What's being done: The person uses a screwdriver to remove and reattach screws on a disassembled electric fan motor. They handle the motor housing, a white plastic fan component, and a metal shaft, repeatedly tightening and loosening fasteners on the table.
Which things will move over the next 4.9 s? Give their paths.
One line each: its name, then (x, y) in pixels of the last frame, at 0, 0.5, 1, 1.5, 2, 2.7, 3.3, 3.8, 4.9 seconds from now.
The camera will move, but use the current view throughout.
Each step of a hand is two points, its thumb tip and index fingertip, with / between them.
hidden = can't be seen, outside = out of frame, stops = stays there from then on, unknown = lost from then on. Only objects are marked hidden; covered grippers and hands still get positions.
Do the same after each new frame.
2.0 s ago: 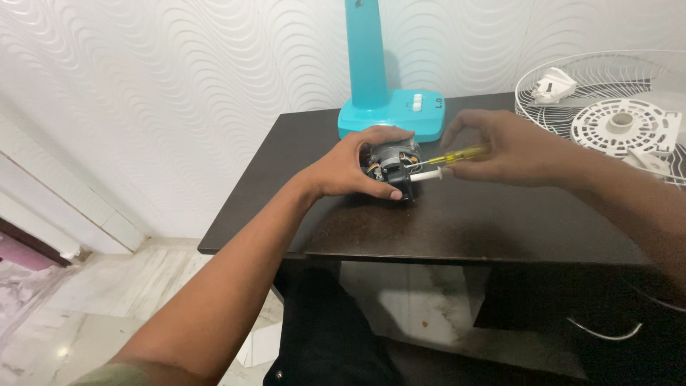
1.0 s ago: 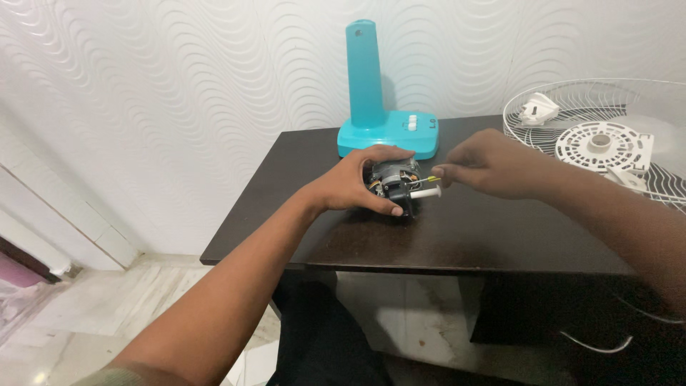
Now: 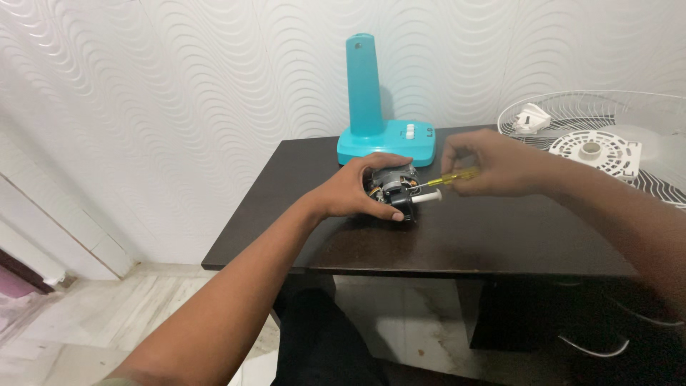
right hand: (448, 190)/(449, 181) (438, 177)/(450, 189) (447, 185)/(446, 182) (448, 185)/(450, 178) (440, 185)/(446, 180) (443, 186)/(445, 177) (433, 174)/(449, 190) (432, 174)/(442, 180) (437, 175)/(451, 196)

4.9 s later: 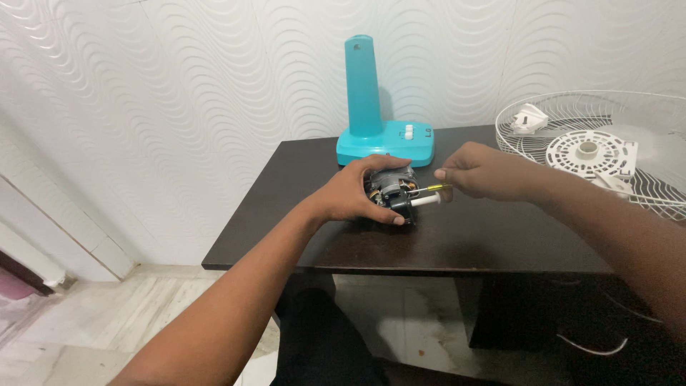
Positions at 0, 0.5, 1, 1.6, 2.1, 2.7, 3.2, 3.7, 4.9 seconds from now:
gray metal fan motor: (391, 191) (391, 191) (393, 188) (396, 191) (395, 190) (389, 191) (388, 190) (389, 192) (392, 164)
yellow-handled screwdriver: (442, 187) (442, 184) (479, 186) (480, 192) stops
left hand: (397, 224)/(408, 165) (397, 224)/(408, 167) (402, 222)/(406, 157) (431, 230)/(406, 165) (405, 225)/(411, 167) (384, 231)/(381, 167) (395, 218)/(390, 168) (400, 216)/(389, 169) (388, 164)/(386, 151)
right hand: (435, 176)/(448, 196) (432, 181)/(442, 192) (473, 193)/(474, 181) (477, 202)/(481, 186) (476, 201)/(482, 186) (477, 200)/(483, 183) (476, 201)/(482, 183) (476, 199)/(481, 179) (437, 164)/(430, 157)

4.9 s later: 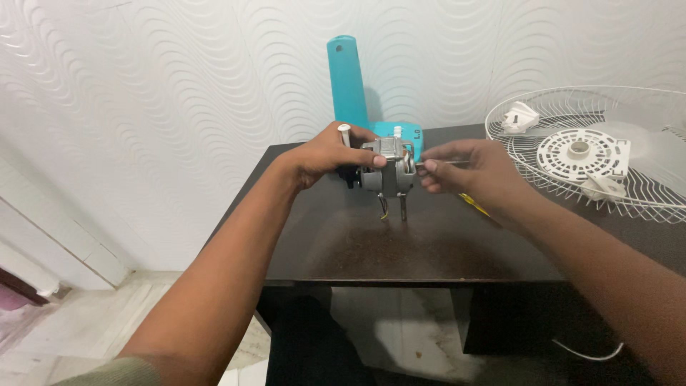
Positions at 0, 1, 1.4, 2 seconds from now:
gray metal fan motor: (384, 166) (368, 178) stops
round white perforated plastic motor cover: (581, 154) (581, 154) (581, 147) (549, 95)
left hand: (379, 167)/(378, 153) (355, 193)/(364, 157) stops
right hand: (429, 166)/(423, 159) (478, 148)/(466, 122) (551, 163)/(584, 122) (554, 105)/(562, 91)

